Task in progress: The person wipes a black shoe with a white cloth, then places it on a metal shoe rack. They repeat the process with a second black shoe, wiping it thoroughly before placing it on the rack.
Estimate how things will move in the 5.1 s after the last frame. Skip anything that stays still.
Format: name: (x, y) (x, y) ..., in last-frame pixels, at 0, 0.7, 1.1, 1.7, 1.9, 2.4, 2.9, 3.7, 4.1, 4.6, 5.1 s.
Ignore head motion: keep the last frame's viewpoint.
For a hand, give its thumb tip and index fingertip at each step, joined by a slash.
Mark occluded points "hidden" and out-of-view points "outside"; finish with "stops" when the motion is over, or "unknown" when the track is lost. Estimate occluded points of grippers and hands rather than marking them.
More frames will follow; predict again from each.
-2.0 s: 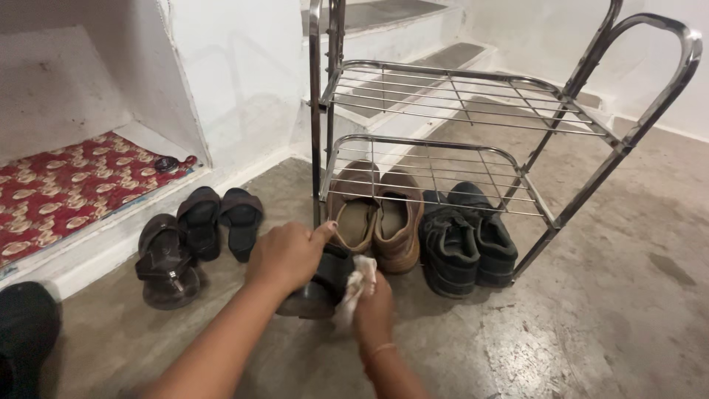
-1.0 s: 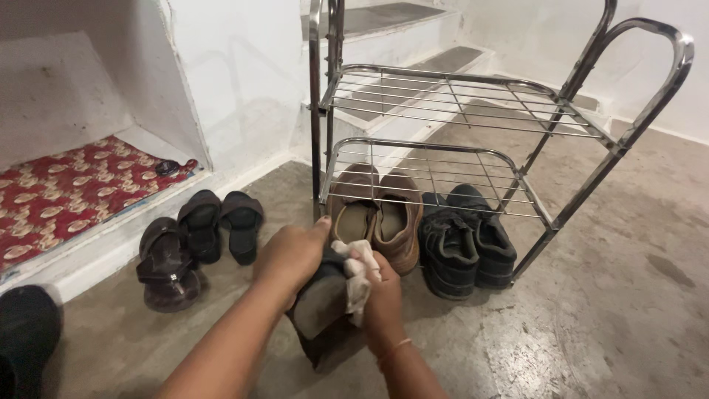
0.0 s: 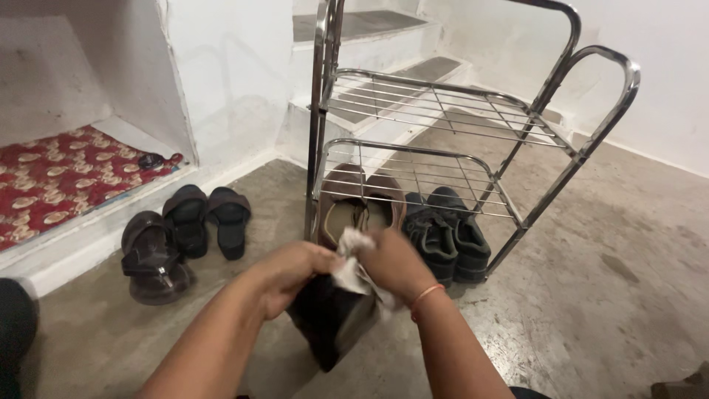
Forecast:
black leather shoe: (328, 318) (295, 278) (306, 266) (294, 249) (307, 275) (297, 260) (314, 266) (262, 298) (263, 293) (274, 297) (280, 298)
white cloth: (357, 266) (321, 293) (315, 305) (315, 283) (336, 316) (299, 304) (308, 322) (301, 344) (315, 305) (304, 273) (305, 271)
left hand: (340, 261)/(350, 269) (317, 246)/(266, 224) (316, 266)/(273, 225) (320, 255)/(270, 234) (319, 257)/(270, 220) (320, 247)/(251, 235) (327, 244)/(261, 229) (243, 332)/(238, 266) (224, 319)/(246, 256) (232, 299)/(271, 280) (259, 320)/(250, 257)
right hand: (354, 249)/(348, 246) (331, 293)/(344, 271) (332, 297)/(341, 288) (313, 307)/(335, 278) (344, 306)/(344, 300) (311, 324)/(315, 290) (329, 322)/(335, 306) (316, 313)/(313, 288) (326, 298)/(322, 274) (323, 294)/(302, 275) (303, 293)/(297, 268)

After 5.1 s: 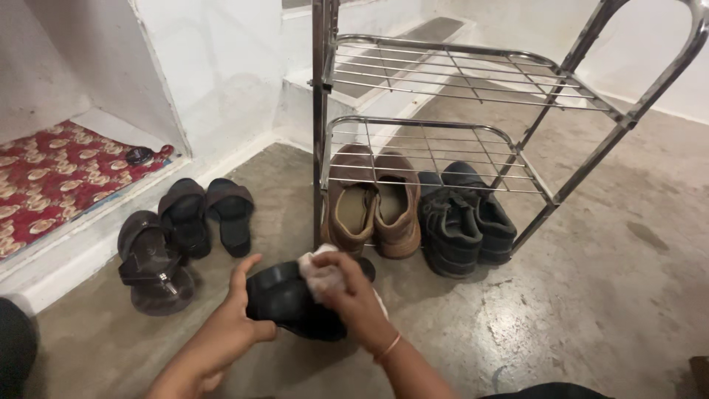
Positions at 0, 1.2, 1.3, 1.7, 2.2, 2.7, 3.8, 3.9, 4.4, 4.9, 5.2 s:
black leather shoe: (297, 303) (303, 310) (306, 312) (299, 325) (288, 324) (270, 329) (305, 295) (302, 293) (312, 294) (313, 274) (306, 272)
white cloth: (323, 272) (337, 269) (363, 292) (336, 284) (321, 277) (311, 295) (341, 271) (321, 260) (354, 258) (353, 247) (332, 240)
left hand: (276, 329)/(259, 258) (276, 291)/(266, 287) (266, 300)/(257, 301) (285, 320)/(272, 307) (264, 307)/(256, 308) (251, 299)/(253, 310) (293, 266)/(269, 272) (301, 255)/(274, 259) (292, 267)/(266, 271) (312, 236)/(280, 234) (288, 224)/(278, 232)
right hand: (324, 296)/(314, 269) (337, 288)/(337, 267) (348, 284)/(350, 262) (337, 292)/(323, 274) (332, 296)/(319, 282) (305, 321)/(295, 312) (337, 273)/(337, 255) (330, 282)/(328, 261) (351, 273)/(355, 249) (347, 261)/(362, 235) (339, 259)/(338, 239)

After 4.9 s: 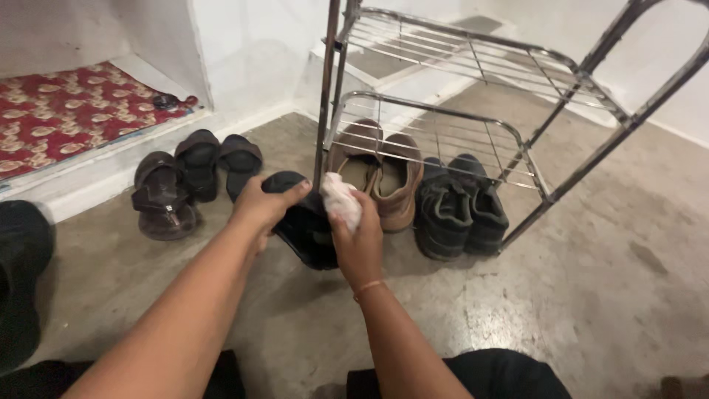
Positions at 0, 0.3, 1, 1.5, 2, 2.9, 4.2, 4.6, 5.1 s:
black leather shoe: (302, 224) (297, 222) (303, 232) (297, 239) (263, 251) (261, 258) (278, 249) (277, 254) (280, 262)
white cloth: (341, 202) (323, 192) (329, 204) (324, 209) (289, 221) (292, 232) (275, 242) (323, 222) (325, 216)
left hand: (306, 187)/(279, 184) (286, 174)/(277, 183) (287, 189)/(262, 193) (300, 208)/(274, 198) (259, 236)/(235, 216) (241, 241)/(229, 237) (241, 222)/(282, 237) (286, 228)/(294, 238) (303, 241)/(303, 245)
right hand: (334, 213)/(351, 192) (327, 211)/(329, 193) (331, 221)/(332, 205) (327, 235)/(325, 218) (306, 254)/(293, 239) (310, 252)/(298, 239) (270, 260)/(277, 237) (326, 235)/(334, 221) (336, 228)/(338, 216)

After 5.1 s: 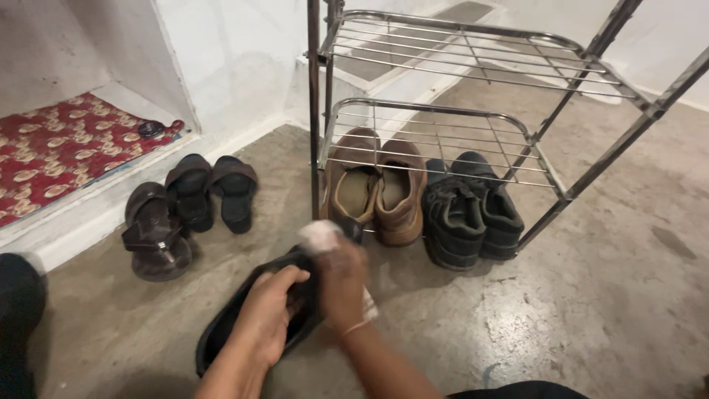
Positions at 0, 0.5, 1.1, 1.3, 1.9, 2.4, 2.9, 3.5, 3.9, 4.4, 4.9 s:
black leather shoe: (277, 297) (259, 285) (225, 282) (232, 278) (233, 285) (239, 260) (251, 260) (262, 268) (277, 259) (273, 258) (275, 252)
white cloth: (322, 239) (343, 226) (300, 245) (327, 257) (340, 234) (298, 259) (322, 230) (325, 248) (301, 282) (293, 281) (309, 294)
left hand: (300, 270)/(301, 274) (305, 299)/(305, 288) (271, 322)/(266, 312) (266, 321)/(265, 307) (284, 304)/(287, 291) (268, 258)/(267, 241) (291, 261)/(292, 241) (280, 255)/(283, 243) (237, 245)/(269, 241) (165, 260)/(271, 240) (157, 274)/(258, 245)
right hand: (335, 252)/(336, 238) (339, 248)/(343, 224) (313, 267)/(307, 250) (325, 257)/(324, 239) (344, 254)/(339, 236) (286, 302)/(291, 262) (321, 273)/(308, 237) (318, 277)/(304, 245) (286, 315)/(298, 274) (276, 304)/(292, 270) (284, 302)/(307, 279)

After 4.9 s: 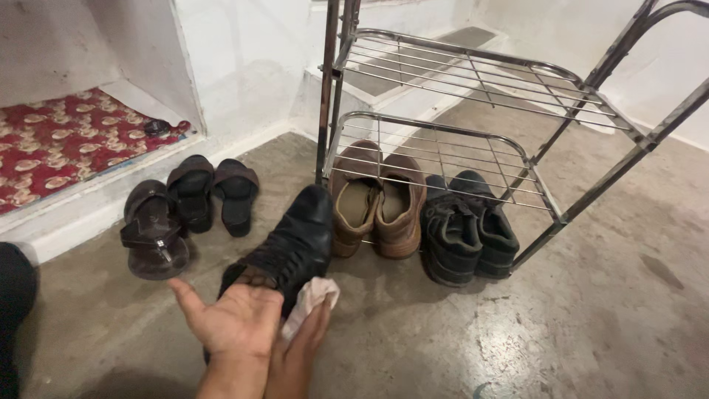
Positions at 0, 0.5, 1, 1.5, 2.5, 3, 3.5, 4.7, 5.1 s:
black leather shoe: (281, 259) (291, 223) (287, 264) (284, 309) (284, 272) (307, 258) (328, 271) (300, 260) (275, 266)
white cloth: (311, 303) (345, 260) (353, 251) (286, 262) (322, 232) (341, 212) (363, 212) (309, 337) (312, 335)
left hand: (169, 274)/(265, 252) (339, 288)/(324, 253) (279, 231)/(267, 266) (253, 256)/(265, 272) (289, 211)/(277, 237) (320, 176)/(310, 188) (359, 186)/(311, 206) (304, 202)/(304, 199) (231, 229)/(266, 214)
right hand: (287, 309)/(310, 288) (331, 266)/(329, 258) (374, 214)/(356, 215) (301, 250)/(289, 254) (326, 251)/(329, 243) (347, 241)/(353, 222) (372, 243)/(364, 230) (335, 300)/(330, 290) (336, 298)/(345, 289)

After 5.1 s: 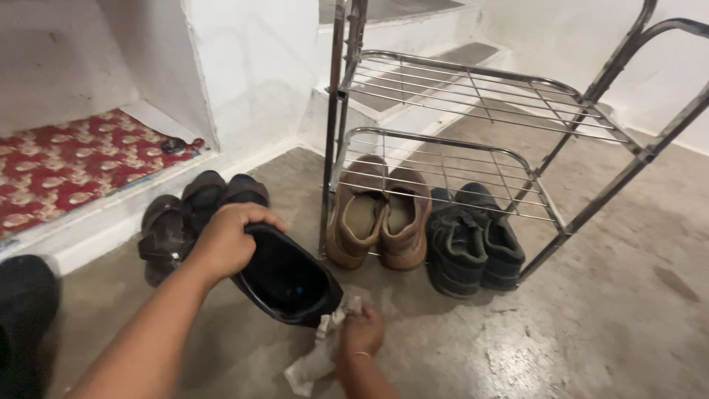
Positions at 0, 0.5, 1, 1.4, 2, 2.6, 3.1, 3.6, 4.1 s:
black leather shoe: (286, 277) (272, 301) (277, 297) (294, 296) (313, 293) (335, 293) (330, 301) (310, 295) (311, 289)
white cloth: (322, 346) (331, 291) (340, 289) (351, 290) (361, 280) (381, 282) (370, 271) (352, 278) (363, 282)
left hand: (245, 242)/(278, 227) (223, 290)/(254, 279) (248, 262)/(267, 228) (261, 260)/(286, 238) (282, 269)/(325, 198) (320, 262)/(357, 184) (336, 267)/(358, 177) (297, 266)/(330, 208) (286, 263)/(328, 225)
right hand: (346, 309)/(354, 300) (330, 290)/(327, 275) (347, 291)/(347, 280) (354, 286)/(364, 271) (369, 270)/(365, 261) (388, 275)/(380, 260) (368, 279)/(379, 263) (348, 275)/(357, 262) (354, 286)/(369, 270)

